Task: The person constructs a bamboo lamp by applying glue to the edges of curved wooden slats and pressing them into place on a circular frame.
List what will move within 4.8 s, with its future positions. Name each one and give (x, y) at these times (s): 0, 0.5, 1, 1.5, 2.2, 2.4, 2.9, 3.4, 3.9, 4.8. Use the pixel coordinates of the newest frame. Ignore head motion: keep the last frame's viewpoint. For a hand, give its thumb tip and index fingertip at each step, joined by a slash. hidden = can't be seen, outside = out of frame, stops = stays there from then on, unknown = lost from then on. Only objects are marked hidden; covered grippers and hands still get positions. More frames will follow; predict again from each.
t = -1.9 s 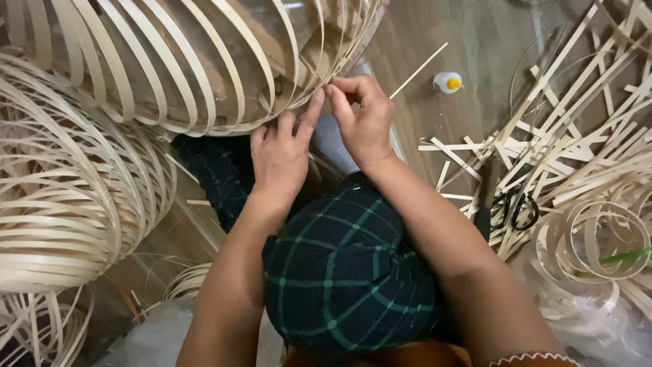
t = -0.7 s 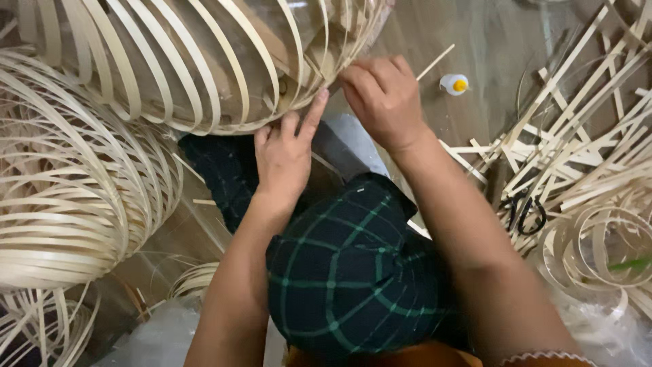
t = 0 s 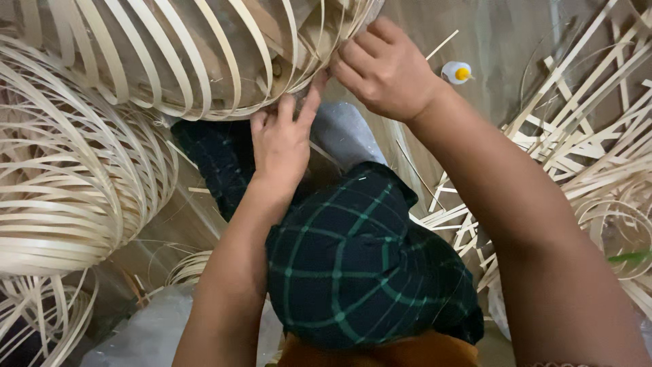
left hand: (298, 119)/(319, 79) (306, 114)/(323, 79) (301, 118)/(323, 82) (309, 114)/(317, 78) (307, 117)/(318, 81) (305, 120)/(316, 84) (303, 119)/(302, 90) (300, 122)/(302, 93) (300, 123)/(304, 93) (293, 126)/(300, 98)
right hand: (350, 75)/(342, 59) (345, 81)/(337, 65) (354, 75)/(349, 63) (333, 76)/(339, 67) (339, 67)/(338, 74) (342, 66)/(339, 72) (346, 76)/(357, 67) (343, 95)/(346, 80) (333, 76)/(343, 68) (341, 80)/(325, 73)

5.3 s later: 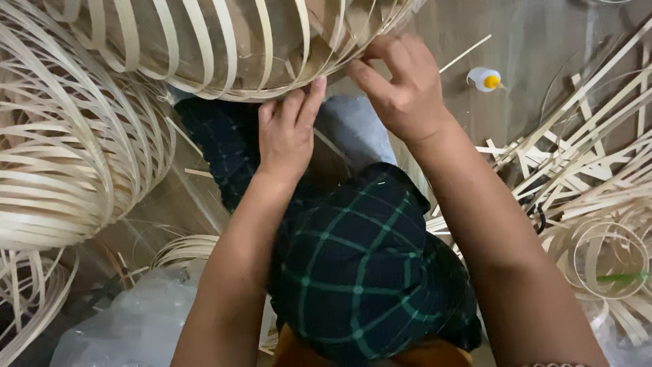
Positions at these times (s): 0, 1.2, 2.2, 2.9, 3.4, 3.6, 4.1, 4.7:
left hand: (305, 111)/(320, 80) (320, 101)/(349, 59) (324, 91)/(355, 51) (318, 98)/(352, 54) (329, 112)/(346, 65) (319, 113)/(333, 74) (318, 109)/(332, 74) (307, 115)/(317, 78)
right hand: (369, 74)/(350, 61) (392, 48)/(382, 35) (386, 42)/(385, 32) (387, 59)/(377, 42) (387, 60)/(375, 38) (371, 87)/(353, 66) (362, 75)/(349, 58) (344, 84)/(331, 73)

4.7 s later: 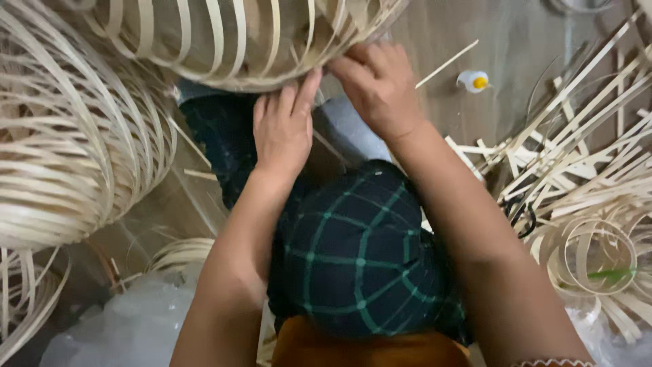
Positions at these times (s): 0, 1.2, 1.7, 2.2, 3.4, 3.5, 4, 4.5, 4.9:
left hand: (305, 108)/(316, 70) (297, 115)/(301, 77) (299, 112)/(306, 80) (302, 110)/(303, 77) (306, 111)/(329, 68) (307, 104)/(333, 64) (318, 101)/(332, 53) (323, 96)/(348, 52) (321, 99)/(344, 49)
right hand: (341, 74)/(331, 61) (339, 91)/(326, 73) (337, 93)/(312, 76) (347, 99)/(320, 78) (369, 85)/(357, 54) (366, 79)/(353, 53) (359, 79)/(357, 45) (367, 32)/(372, 41) (378, 34)/(388, 42)

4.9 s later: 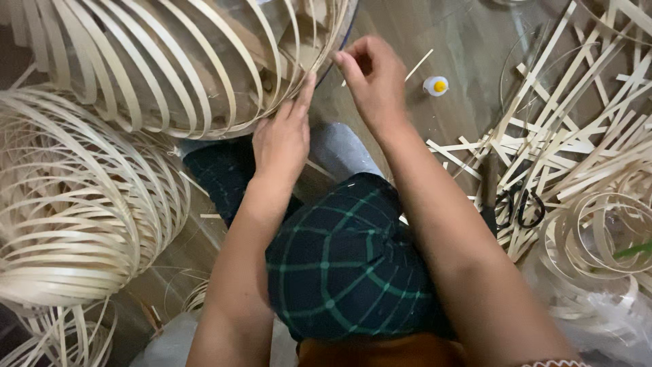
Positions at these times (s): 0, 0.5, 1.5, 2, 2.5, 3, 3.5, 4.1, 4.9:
left hand: (303, 119)/(311, 72) (300, 120)/(310, 77) (315, 130)/(319, 81) (301, 151)/(296, 110) (295, 145)/(300, 109) (288, 158)/(277, 126) (286, 153)/(279, 125) (283, 157)/(266, 130) (283, 159)/(255, 129)
right hand: (336, 52)/(348, 57) (326, 57)/(329, 46) (348, 31)/(356, 39) (321, 78)/(330, 83) (323, 89)/(333, 94) (302, 121)/(299, 106) (307, 127)/(288, 120) (301, 138)/(277, 119) (305, 145)/(277, 123)

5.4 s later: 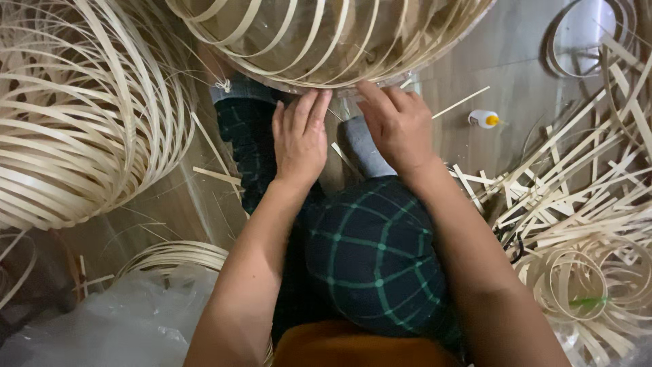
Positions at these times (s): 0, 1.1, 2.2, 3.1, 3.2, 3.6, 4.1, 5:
small glue bottle with yellow nozzle: (485, 119) (485, 119) (485, 119) (485, 119) (485, 119) (485, 119) (485, 119) (520, 92)
left hand: (321, 123)/(326, 90) (317, 123)/(338, 89) (322, 118)/(332, 84) (316, 115)/(330, 80) (317, 115)/(327, 80) (326, 119)/(341, 85) (327, 120)/(324, 86) (377, 143)/(372, 102)
right hand: (362, 105)/(360, 81) (365, 84)/(373, 84) (376, 94)/(379, 77) (365, 83)/(373, 71) (370, 89)/(380, 70) (415, 87)/(418, 79) (465, 127)/(501, 123) (514, 96)/(533, 83)

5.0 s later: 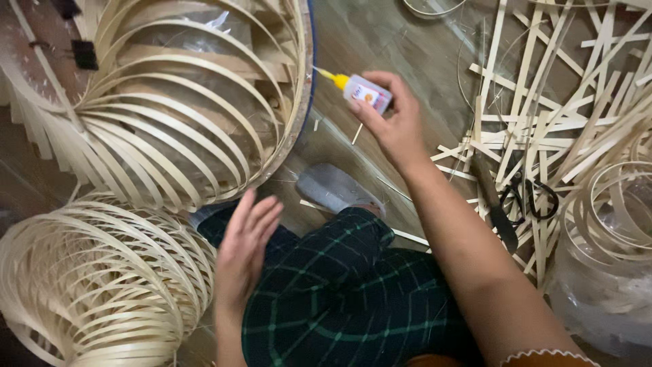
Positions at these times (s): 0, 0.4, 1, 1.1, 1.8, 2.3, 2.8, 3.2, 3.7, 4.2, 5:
small glue bottle with yellow nozzle: (364, 93) (365, 54) (373, 68) (372, 70) (364, 92) (351, 111) (346, 116) (364, 129) (373, 125) (394, 150) (394, 150)
left hand: (251, 234)/(252, 195) (265, 344)/(249, 310) (239, 346)/(233, 315) (239, 347)/(232, 314) (239, 346)/(234, 314) (239, 346)/(238, 312) (239, 343)/(240, 310) (232, 335)/(233, 307) (217, 336)/(222, 308) (241, 333)/(243, 310) (247, 328)/(253, 306)
right hand: (354, 105)/(365, 79) (346, 56)/(361, 42) (352, 66)/(362, 57) (350, 68)/(359, 59) (343, 90)/(354, 81) (334, 107)/(346, 96) (336, 112)/(346, 101) (372, 139)/(371, 117) (400, 120)/(409, 102) (391, 152)/(380, 136) (388, 164)/(370, 143)

